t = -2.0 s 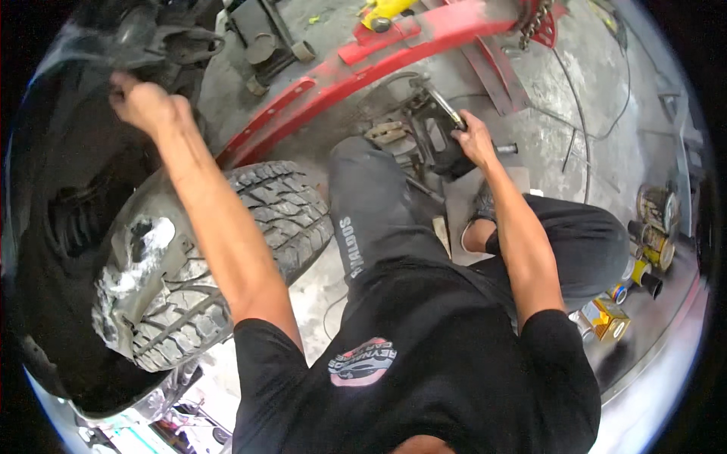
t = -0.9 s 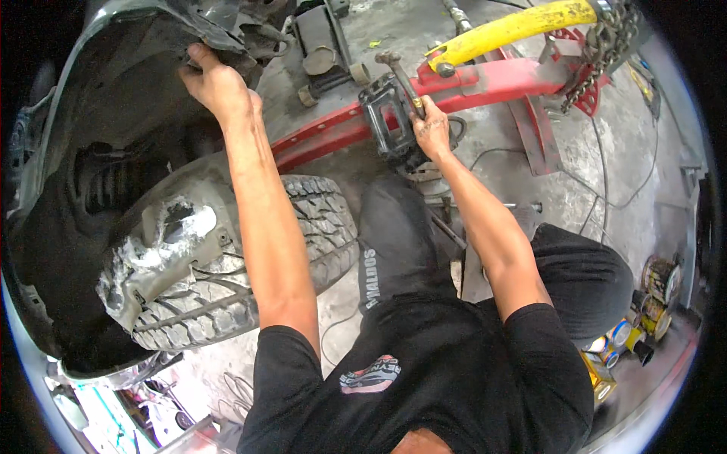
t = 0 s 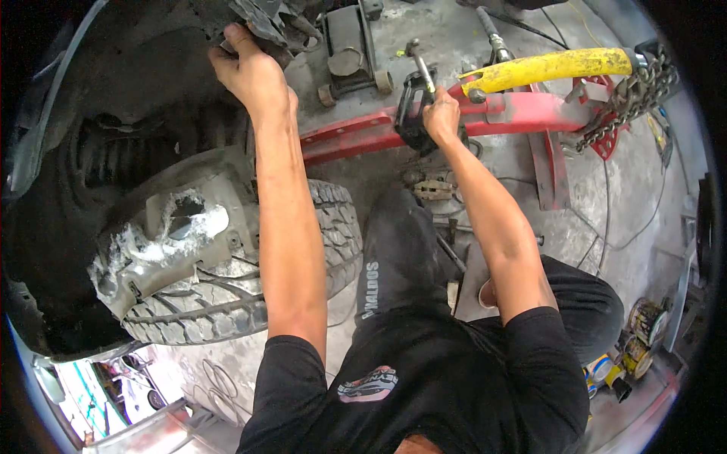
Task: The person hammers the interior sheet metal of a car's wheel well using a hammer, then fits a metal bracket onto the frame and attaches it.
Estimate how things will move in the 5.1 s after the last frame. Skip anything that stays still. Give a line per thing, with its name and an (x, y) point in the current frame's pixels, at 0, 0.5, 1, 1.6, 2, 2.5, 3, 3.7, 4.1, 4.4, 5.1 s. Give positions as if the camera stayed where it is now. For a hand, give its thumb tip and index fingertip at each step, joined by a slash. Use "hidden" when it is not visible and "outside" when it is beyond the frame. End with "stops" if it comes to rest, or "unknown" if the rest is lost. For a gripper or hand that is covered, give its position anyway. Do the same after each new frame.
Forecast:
steel hammer: (426, 77) (420, 89) (416, 106) (372, 92) (362, 69) (416, 39) (430, 32) (357, 54) (364, 42) (343, 36) (339, 72)
black metal bracket: (413, 116) (407, 111) (404, 112) (491, 100) stops
metal dolly block: (226, 43) (234, 40) (223, 40) (212, 49) (209, 56) (203, 58) (210, 56) (212, 54) (206, 57) (208, 56) (218, 49)
left hand: (232, 23)/(228, 25) (236, 21)/(235, 23) (231, 22)/(227, 23) (221, 26)/(225, 19) (216, 33)/(212, 24) (221, 28)/(204, 25) (226, 31)/(212, 25) (220, 35)/(214, 26) (216, 34)/(215, 27) (221, 34)/(217, 30) (231, 25)/(227, 19)
right hand: (430, 103)/(436, 95) (436, 113)/(433, 95) (423, 124)/(429, 116) (376, 124)/(363, 118) (381, 99)/(376, 83) (424, 69)/(419, 56) (441, 58)/(425, 51) (382, 68)/(379, 58) (380, 62)/(375, 60) (372, 61)/(370, 60) (344, 102)/(349, 94)

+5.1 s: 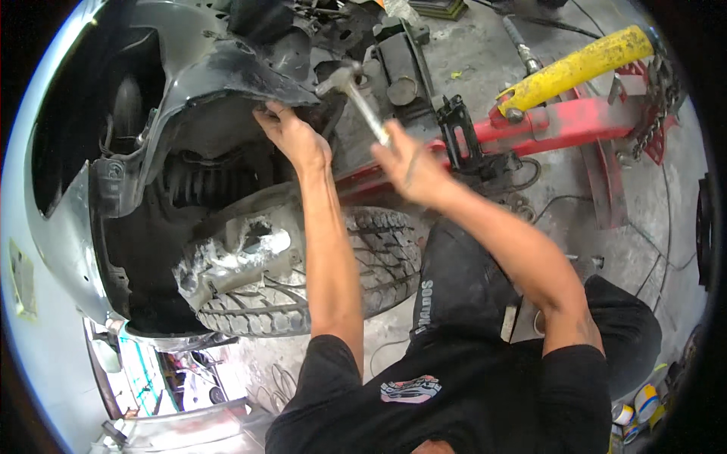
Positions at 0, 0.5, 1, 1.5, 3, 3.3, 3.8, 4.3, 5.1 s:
steel hammer: (370, 117) (404, 89) (376, 122) (386, 110) (371, 99) (359, 89) (436, 52) (363, 93) (346, 200)
metal dolly block: (266, 110) (267, 105) (262, 106) (249, 119) (241, 112) (241, 108) (251, 88) (253, 103) (414, 100)
left hand: (269, 92)/(269, 82) (268, 95)/(263, 88) (267, 89)/(267, 81) (258, 97)/(254, 87) (240, 99)/(245, 88) (239, 96)/(246, 86) (247, 78)/(253, 66) (253, 88)/(259, 81) (367, 113)/(377, 83)
right hand: (376, 144)/(383, 135) (383, 136)/(394, 132) (386, 153)/(392, 147) (401, 135)/(409, 125) (381, 124)/(393, 118) (371, 119)/(380, 107) (397, 81)/(405, 74) (373, 130)/(382, 122) (412, 252)/(367, 191)

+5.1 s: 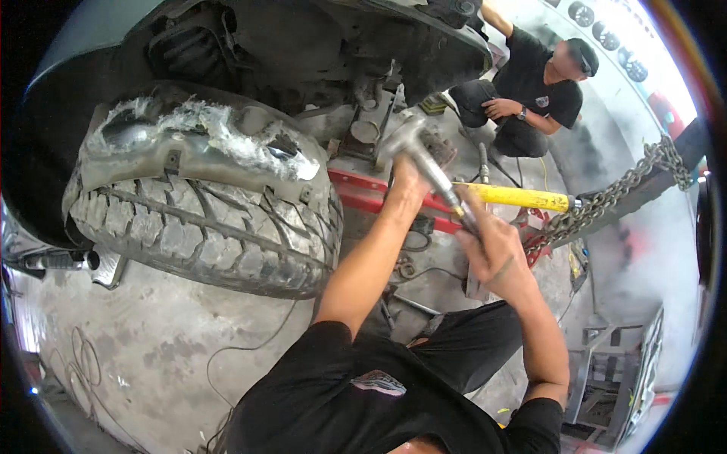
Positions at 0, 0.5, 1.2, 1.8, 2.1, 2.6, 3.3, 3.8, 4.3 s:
steel hammer: (437, 179) (415, 195) (355, 128) (407, 131) (318, 119) (412, 128) (411, 116) (330, 118) (405, 138)
metal dolly block: (438, 152) (433, 190) (462, 106) (436, 102) (438, 101) (453, 96) (443, 101) (432, 98) (446, 99)
left hand: (399, 133)/(426, 125) (436, 177)/(436, 169) (378, 132)/(366, 126) (374, 143)/(385, 159) (342, 133)/(359, 138) (389, 141)/(391, 159) (387, 128)/(395, 150) (358, 129)/(374, 146) (393, 146)/(397, 170)
right hand: (468, 231)/(472, 185) (438, 213)/(450, 186) (475, 109)/(468, 90) (464, 95)/(445, 75) (466, 90)/(447, 71) (479, 91)/(456, 68) (476, 90)/(450, 70) (463, 96)/(441, 73) (474, 96)/(447, 73)

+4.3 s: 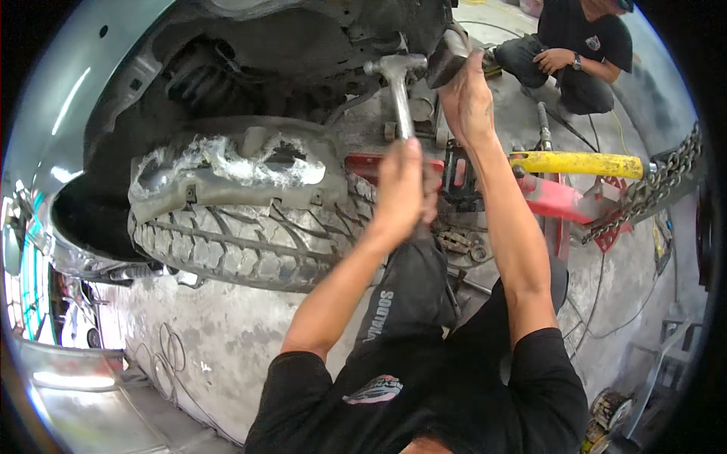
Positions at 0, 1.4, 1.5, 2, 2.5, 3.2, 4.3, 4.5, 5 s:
steel hammer: (403, 118) (402, 112) (360, 112) (407, 119) (327, 119) (404, 115) (328, 89) (403, 78) (381, 86)
left hand: (388, 132)/(405, 156) (385, 126)/(401, 152) (360, 127)/(381, 150) (405, 136)/(417, 163) (354, 134)/(385, 152) (391, 128)/(406, 152) (354, 106)/(382, 126) (400, 86)/(417, 114) (385, 97)/(402, 119)
right hand: (471, 47)/(442, 30) (472, 47)/(451, 20) (471, 50)/(451, 23) (475, 49)/(444, 27) (473, 43)/(446, 21) (472, 47)/(454, 25) (473, 37)/(450, 54) (475, 42)/(444, 49) (477, 38)/(441, 30)

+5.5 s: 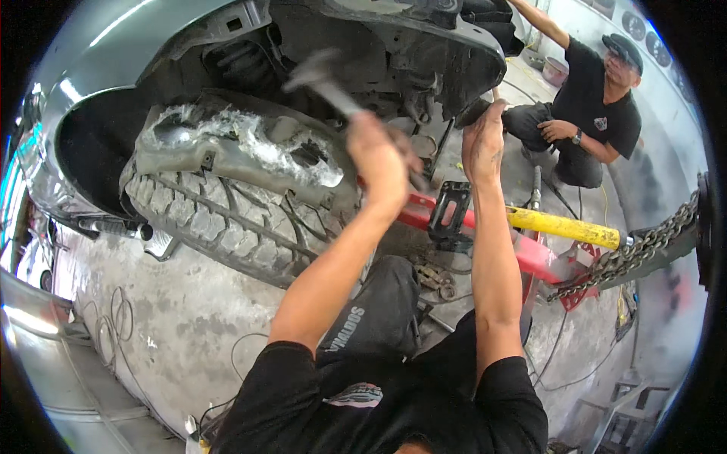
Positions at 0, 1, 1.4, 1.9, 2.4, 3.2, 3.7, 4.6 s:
steel hammer: (344, 104) (387, 99) (366, 103) (424, 139) (394, 144) (407, 156) (416, 147) (422, 156)
metal dolly block: (474, 111) (470, 113) (472, 113) (474, 114) (466, 97) (463, 134) (455, 104) (462, 126)
left hand: (387, 114)/(407, 134) (410, 108)/(424, 131) (402, 113)/(420, 137) (421, 144)/(427, 170) (404, 153)/(412, 179) (402, 154)/(409, 179) (409, 156)/(412, 184) (418, 167)/(422, 192)
right hand: (501, 100)/(476, 83) (498, 101)/(475, 94) (504, 100)/(476, 84) (502, 105)/(477, 88) (487, 118)/(480, 92) (486, 128)/(465, 121) (464, 106)/(461, 92) (486, 116)/(475, 93)

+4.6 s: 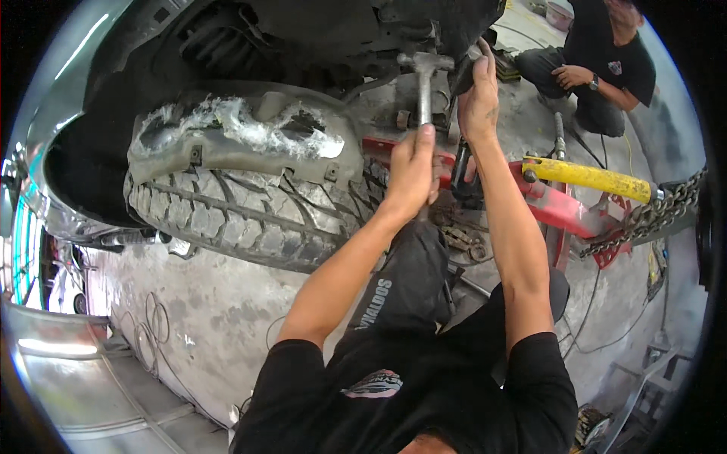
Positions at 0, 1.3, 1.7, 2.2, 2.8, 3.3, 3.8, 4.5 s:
steel hammer: (425, 110) (421, 114) (429, 151) (445, 159) (474, 176) (492, 124) (597, 160) (522, 107)
metal dolly block: (465, 72) (465, 50) (450, 58) (431, 69) (409, 82) (429, 50) (422, 49) (418, 44)
left hand: (422, 123)/(431, 150) (423, 132)/(431, 156) (432, 176)/(422, 172) (430, 164)/(440, 163) (416, 67)/(396, 55) (422, 22)/(422, 12) (418, 15)/(419, 8) (413, 12)/(412, 5)
right hand: (490, 57)/(473, 34) (477, 54)/(474, 32) (421, 141)/(415, 134) (443, 169)/(446, 153) (469, 169)/(466, 173) (492, 143)/(478, 128) (590, 158)/(566, 144) (515, 116)/(498, 117)

